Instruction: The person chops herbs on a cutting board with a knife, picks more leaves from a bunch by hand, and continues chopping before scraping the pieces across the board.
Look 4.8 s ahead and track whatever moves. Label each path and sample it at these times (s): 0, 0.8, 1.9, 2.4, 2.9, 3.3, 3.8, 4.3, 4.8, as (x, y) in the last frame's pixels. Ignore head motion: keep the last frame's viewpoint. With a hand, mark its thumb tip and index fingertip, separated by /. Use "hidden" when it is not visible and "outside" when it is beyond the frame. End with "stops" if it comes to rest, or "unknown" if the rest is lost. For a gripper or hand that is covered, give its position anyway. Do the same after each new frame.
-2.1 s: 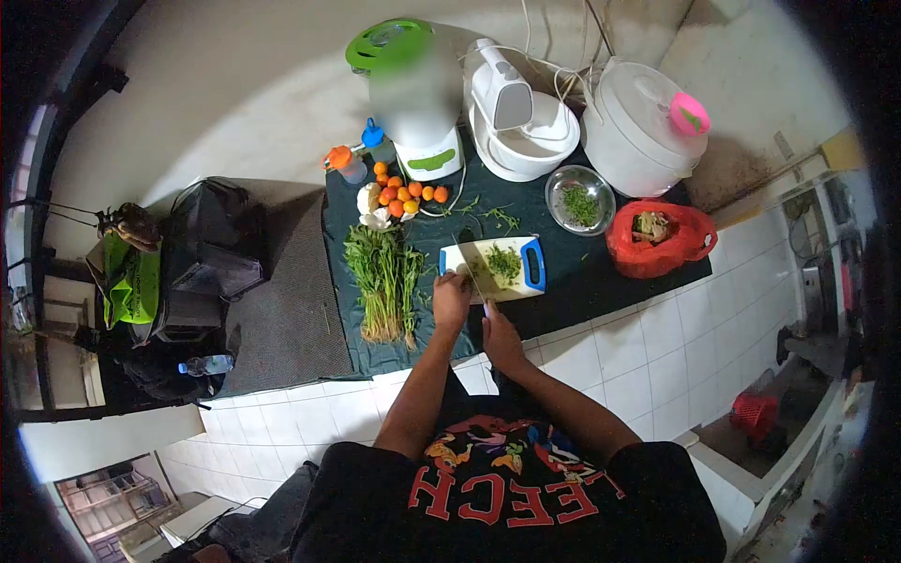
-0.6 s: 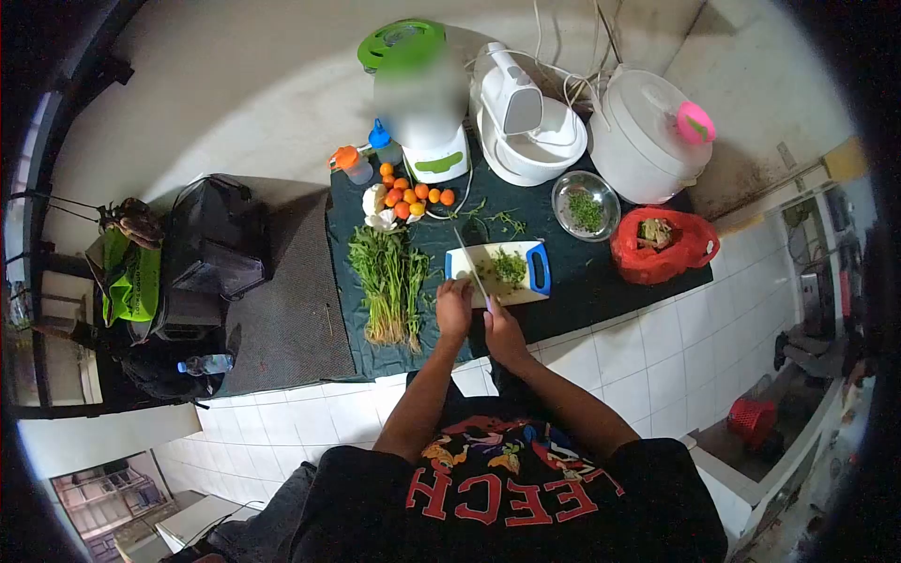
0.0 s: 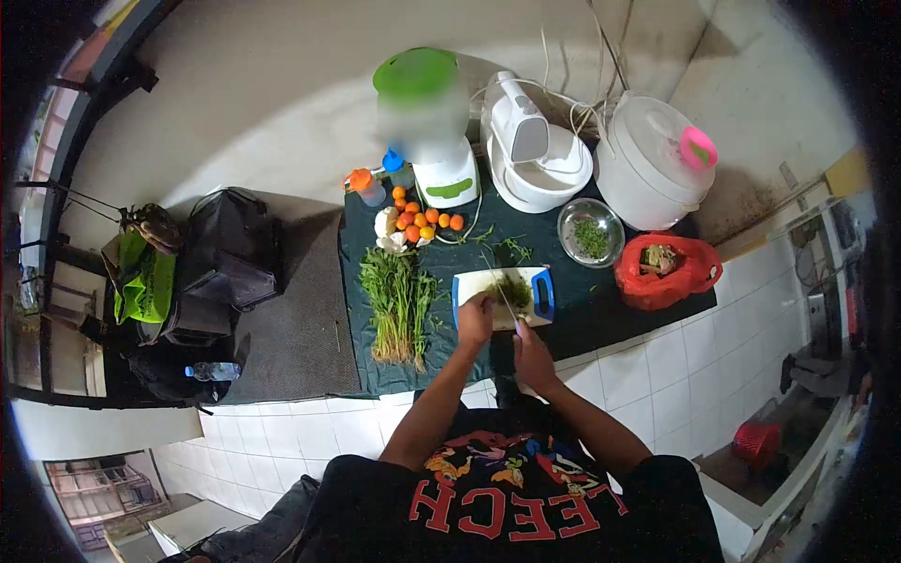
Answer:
kitchen knife with purple handle: (507, 303) (490, 316) stops
small bunch of herb sprigs: (483, 241) (483, 241) (487, 238) (499, 235) (505, 239) (503, 253) (502, 282) (511, 287) (516, 288)
left hand: (488, 295)/(491, 289) (489, 250)/(484, 252) (485, 240)/(481, 238) (495, 231)/(495, 230) (501, 236)/(503, 235) (497, 252)/(503, 253) (502, 292)/(501, 287) (506, 305)/(509, 292) (512, 294)/(510, 287)
right hand: (516, 333)/(520, 316) (520, 331)/(515, 315) (518, 247)/(520, 244) (501, 234)/(503, 234) (508, 241)/(510, 240) (512, 251)/(511, 239) (511, 285)/(509, 280) (524, 291)/(523, 287) (530, 287)/(530, 282)

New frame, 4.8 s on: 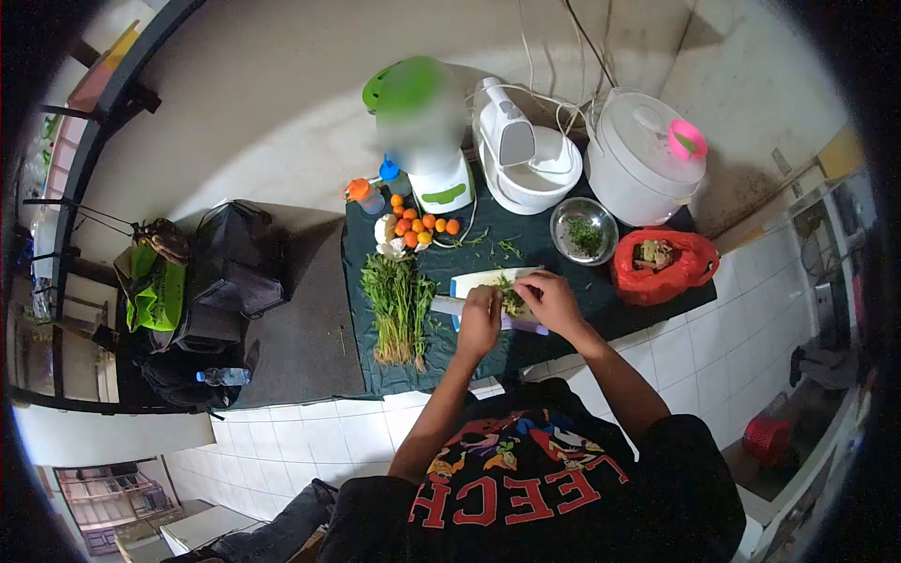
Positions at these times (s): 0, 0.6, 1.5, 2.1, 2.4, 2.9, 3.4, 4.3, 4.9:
small bunch of herb sprigs: (505, 287) (495, 288) (475, 323) (487, 343) (474, 340) (436, 329) (480, 301) stops
left hand: (503, 293)/(501, 287) (484, 282)/(496, 276) (476, 317)/(468, 299) (487, 343)/(488, 336) (482, 345)/(482, 338) (439, 331)/(442, 327) (481, 305)/(480, 301) stops
right hand: (518, 286)/(518, 281) (501, 296)/(504, 291) (478, 328)/(477, 319) (490, 340)/(491, 338) (508, 332)/(508, 324) (507, 339)/(513, 324) (518, 332)/(526, 335) (505, 352)/(511, 333) (503, 338)/(508, 320)

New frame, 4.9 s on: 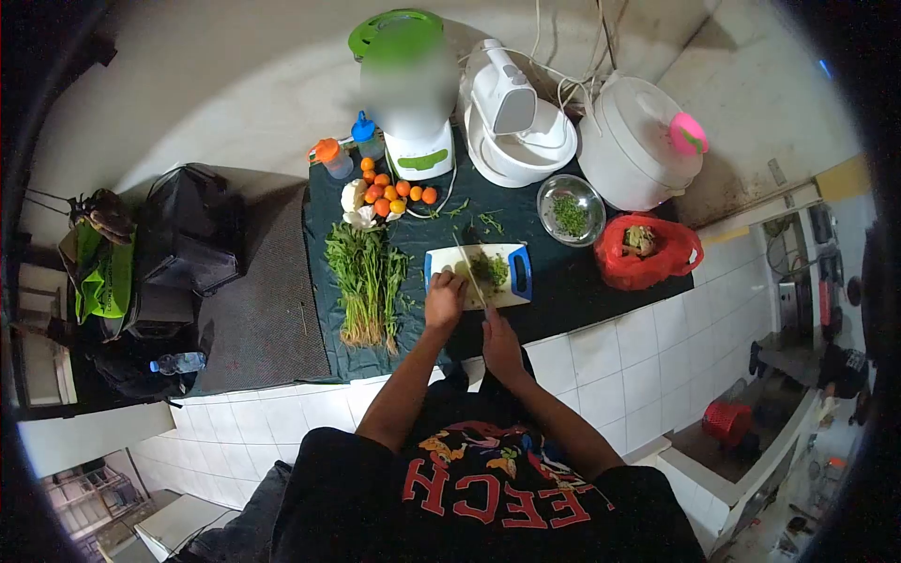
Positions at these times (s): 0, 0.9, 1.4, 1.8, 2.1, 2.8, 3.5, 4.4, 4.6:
kitchen knife with purple handle: (476, 284) (467, 271) (464, 276) (463, 281) (463, 270) (466, 282) (463, 272) (461, 280) (456, 272)
right hand: (486, 321)/(492, 301) (474, 310)/(480, 290) (474, 310)/(479, 292) (474, 317)/(480, 299) (473, 304)/(480, 285) (474, 320)/(480, 300) (469, 312)/(476, 293) (471, 315)/(476, 297) (467, 306)/(473, 287)

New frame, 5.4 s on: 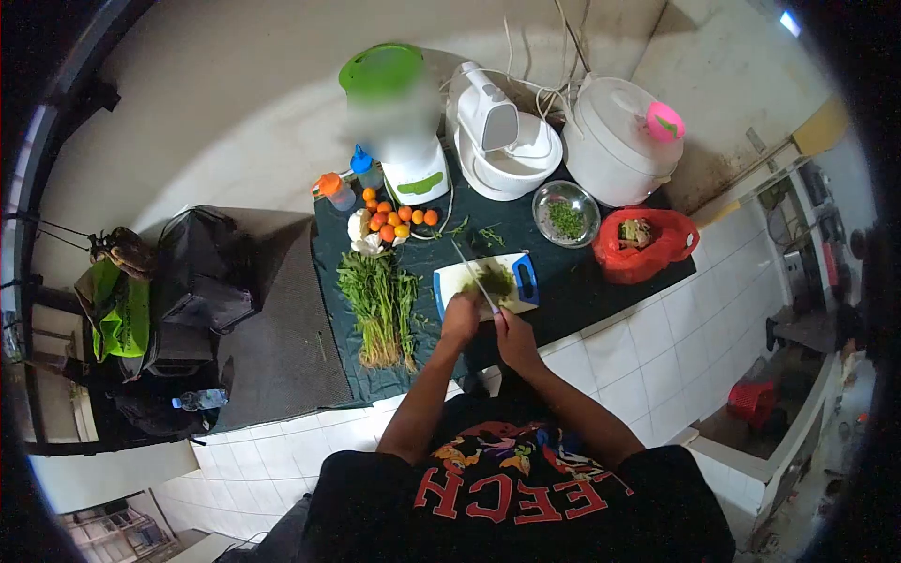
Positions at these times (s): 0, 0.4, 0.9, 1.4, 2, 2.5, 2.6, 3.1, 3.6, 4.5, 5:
kitchen knife with purple handle: (481, 286) (488, 298) (484, 312) stops
leafy herb sprigs: (489, 236) (489, 236) (489, 236) (489, 238) (478, 229) (487, 226) (482, 224) (480, 217) (487, 210) (485, 217) (492, 235)
left hand: (476, 299)/(479, 293) (477, 317)/(491, 290) (482, 248)/(487, 242) (488, 233)/(494, 230) (477, 224)/(484, 224) (479, 222)/(485, 220) (480, 223)/(485, 222) (472, 215)/(478, 212) (467, 215)/(466, 213) (477, 219)/(481, 214) (483, 231)/(488, 228)
right hand: (496, 312)/(497, 301) (514, 320)/(517, 303) (509, 326)/(504, 306) (499, 318)/(496, 302) (497, 267)/(501, 257) (488, 228)/(485, 204) (488, 228)/(483, 206) (488, 214)/(486, 204) (496, 209)/(493, 204) (490, 215)/(489, 207) (496, 235)/(496, 230)

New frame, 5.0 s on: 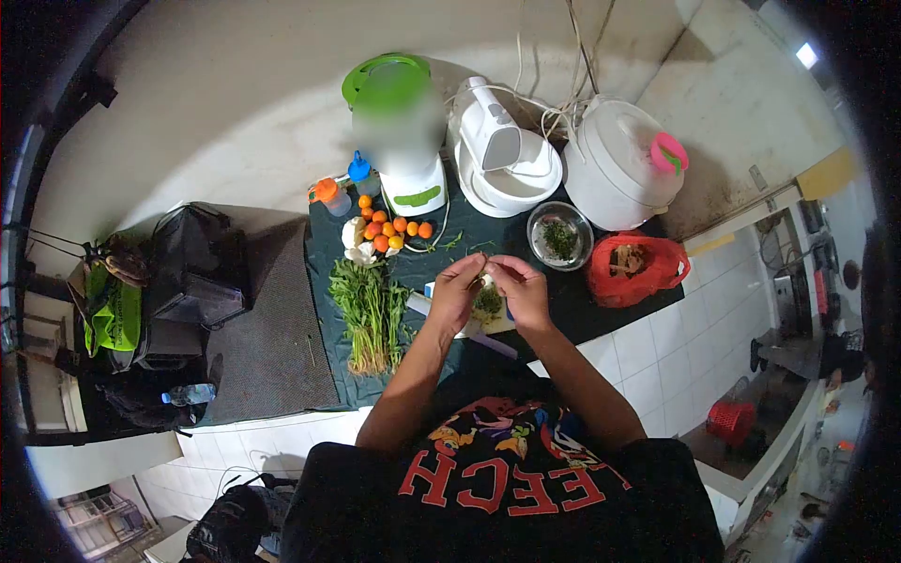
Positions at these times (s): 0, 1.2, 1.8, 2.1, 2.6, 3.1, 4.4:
leafy herb sprigs: (486, 260) (481, 281) (482, 290) (493, 299) (496, 299) (489, 287) (467, 303)
left hand: (477, 257)/(482, 253) (474, 287)/(477, 278) (471, 285)/(482, 283) (482, 292)/(496, 294) (488, 300)/(500, 293) (480, 284)/(489, 282) (467, 309)/(474, 302)
right hand: (490, 262)/(490, 257) (487, 284)/(488, 274) (487, 293)/(491, 283) (493, 298)/(496, 277) (502, 297)/(502, 289) (495, 289)/(493, 272) (479, 311)/(469, 295)

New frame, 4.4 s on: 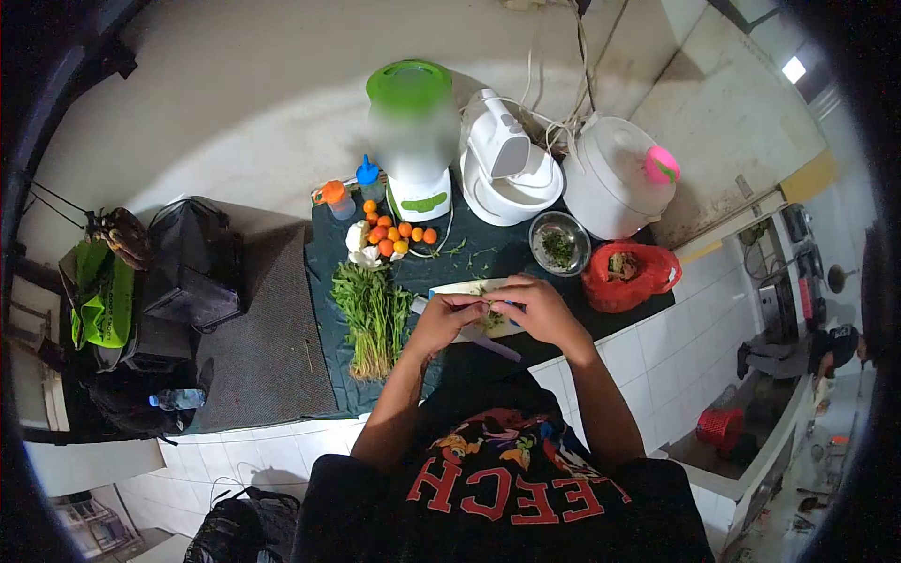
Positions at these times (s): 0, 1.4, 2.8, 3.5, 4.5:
kitchen knife with purple handle: (469, 334) (469, 334) (469, 334) (470, 326) (496, 323)
leafy herb sprigs: (484, 298) (484, 329) (486, 337) (443, 348) (470, 307)
left hand: (483, 305)/(489, 298) (480, 344)/(484, 327) (476, 331)/(488, 330) (445, 344)/(444, 346) (472, 314)/(471, 309)
right hand: (497, 305)/(488, 290) (494, 331)/(496, 328) (489, 344)/(491, 340) (493, 346)/(493, 334) (510, 350)/(512, 341)

